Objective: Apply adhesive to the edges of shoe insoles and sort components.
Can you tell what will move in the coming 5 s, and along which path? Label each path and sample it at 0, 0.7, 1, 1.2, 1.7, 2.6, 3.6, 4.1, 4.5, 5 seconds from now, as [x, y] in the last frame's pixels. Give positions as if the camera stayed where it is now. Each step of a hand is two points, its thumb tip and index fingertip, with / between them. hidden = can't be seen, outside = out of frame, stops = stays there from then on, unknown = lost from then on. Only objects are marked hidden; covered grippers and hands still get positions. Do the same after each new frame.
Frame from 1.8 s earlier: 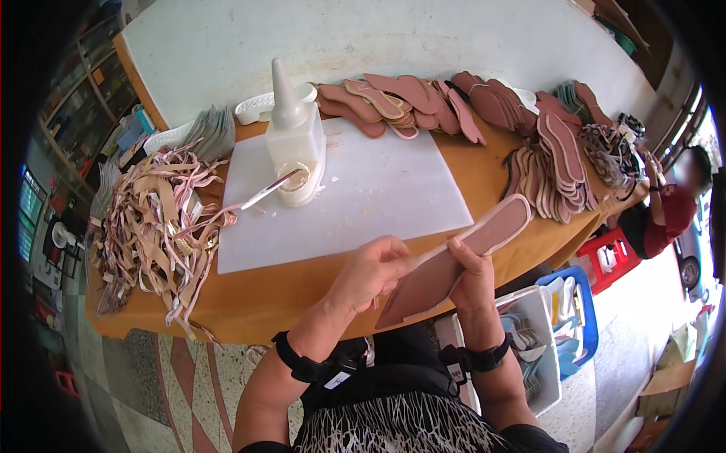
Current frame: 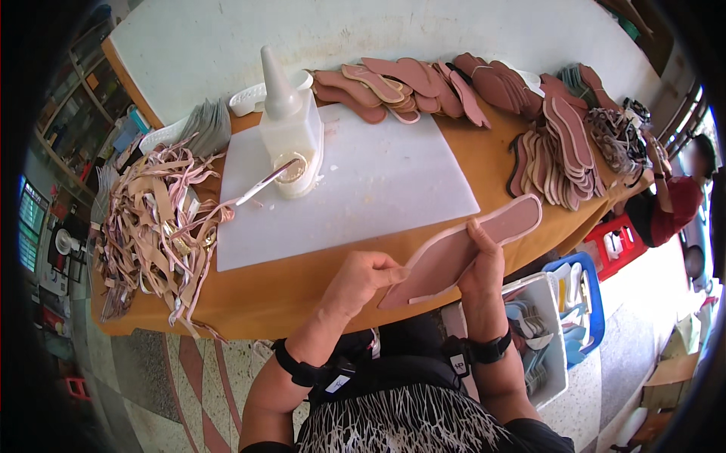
pink insole with pale trim: [459, 251] [455, 250] [461, 248] [464, 246] [483, 252] [456, 306] [491, 273] [582, 132] [564, 126] [564, 126]
left hand: [404, 270]/[400, 277] [406, 271]/[401, 277] [405, 270]/[399, 273] [401, 267]/[395, 272] [406, 251]/[402, 253] [382, 283]/[372, 285] [372, 281]/[369, 259] [307, 269]/[304, 263] [320, 272]/[316, 268] [282, 278]/[280, 270]
right hand: [471, 223]/[469, 216] [471, 222]/[469, 215] [476, 224]/[473, 217] [480, 221]/[474, 215] [486, 228]/[483, 221] [529, 233]/[513, 225] [541, 281]/[537, 280] [587, 164]/[587, 166] [562, 193]/[563, 175] [471, 215]/[473, 206]

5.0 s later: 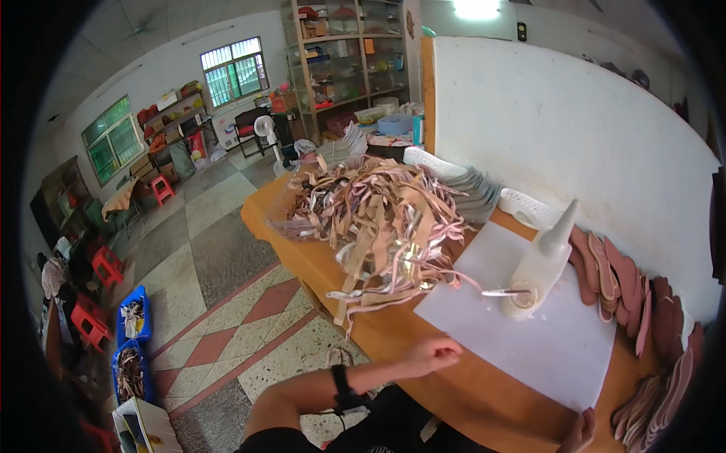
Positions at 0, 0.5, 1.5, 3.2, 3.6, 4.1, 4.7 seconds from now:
long pink trim strip: hidden hidden [324, 168] [405, 217] [396, 203] [397, 207] [427, 257]
left hand: [454, 358]/[458, 351] [323, 195]/[324, 192] [322, 148]/[317, 152] [374, 215]/[377, 206] [335, 179]/[337, 174] [320, 184]/[325, 188] [388, 221]/[393, 209]
right hand: [581, 414]/[587, 409] [590, 416]/[591, 413] [581, 414]/[579, 411] [439, 234]/[443, 217] [469, 227]/[466, 235] [487, 247]/[486, 245] [477, 269]/[477, 268]

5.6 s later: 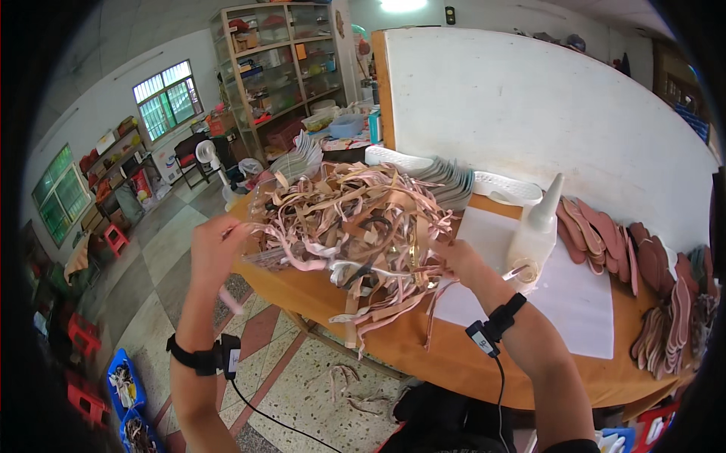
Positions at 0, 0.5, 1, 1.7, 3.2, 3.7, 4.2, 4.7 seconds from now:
long pink trim strip: [297, 251] [415, 342] [483, 390] [527, 358] [529, 339] stops
bunch of mixed trim strips: [357, 273] [357, 273] [357, 273] [357, 273] [354, 256] [366, 288] [362, 276] [315, 195]
left hand: [250, 226]/[244, 228] [417, 341]/[410, 341] [467, 389]/[463, 389] [464, 350]/[462, 355] [358, 245]/[360, 239] [381, 300]/[382, 293] [369, 279]/[367, 254] [301, 163]/[302, 158]
right hand: [437, 239]/[441, 243] [418, 358]/[411, 334] [530, 392]/[523, 394] [604, 358]/[602, 362] [578, 347]/[578, 345] [408, 287]/[401, 296] [386, 283]/[388, 288] [430, 291]/[427, 283]

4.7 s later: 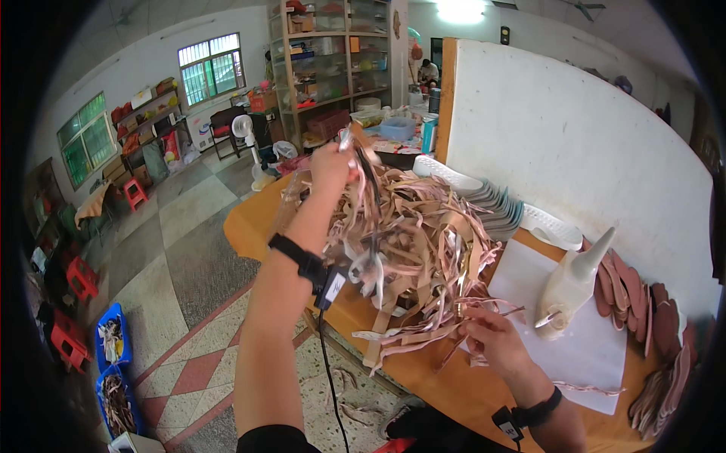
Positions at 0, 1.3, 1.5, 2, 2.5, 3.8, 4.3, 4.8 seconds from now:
bunch of mixed trim strips: [363, 198] [313, 201] [311, 199] hidden hidden hidden hidden hidden
thin dark pink strip: hidden hidden hidden [301, 148] [303, 190] hidden hidden hidden
left hand: [354, 161]/[356, 156] [304, 219]/[303, 220] [303, 206]/[301, 209] [297, 154]/[295, 151] [319, 213]/[319, 202] unknown
right hand: [471, 325]/[466, 316] [524, 412]/[520, 409] [526, 412]/[522, 409] [520, 410]/[516, 406] [543, 437]/[540, 429] [579, 418]/[585, 411] [572, 424]/[573, 418] [560, 421]/[569, 421]

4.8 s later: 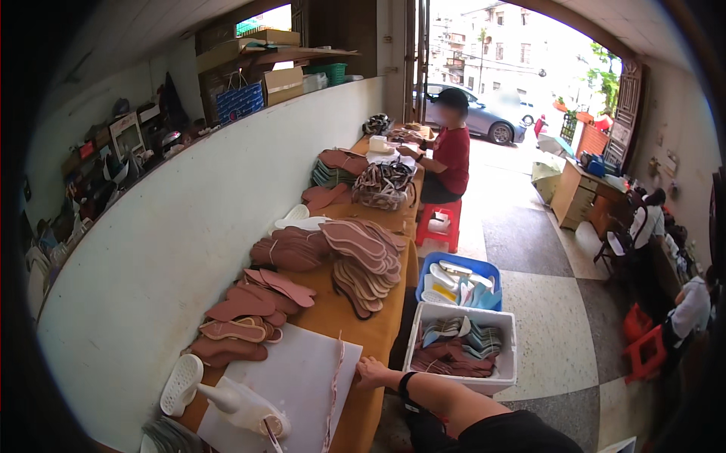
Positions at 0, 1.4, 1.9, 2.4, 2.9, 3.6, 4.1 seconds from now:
black phone: hidden hidden hidden hidden hidden [259, 274] [248, 238]
right hand: [359, 384]/[359, 371] [502, 347]/[505, 346] [402, 337]/[403, 334] [421, 328]/[417, 321] [314, 286]/[317, 288] [271, 272]/[274, 272] [259, 231]/[258, 225]

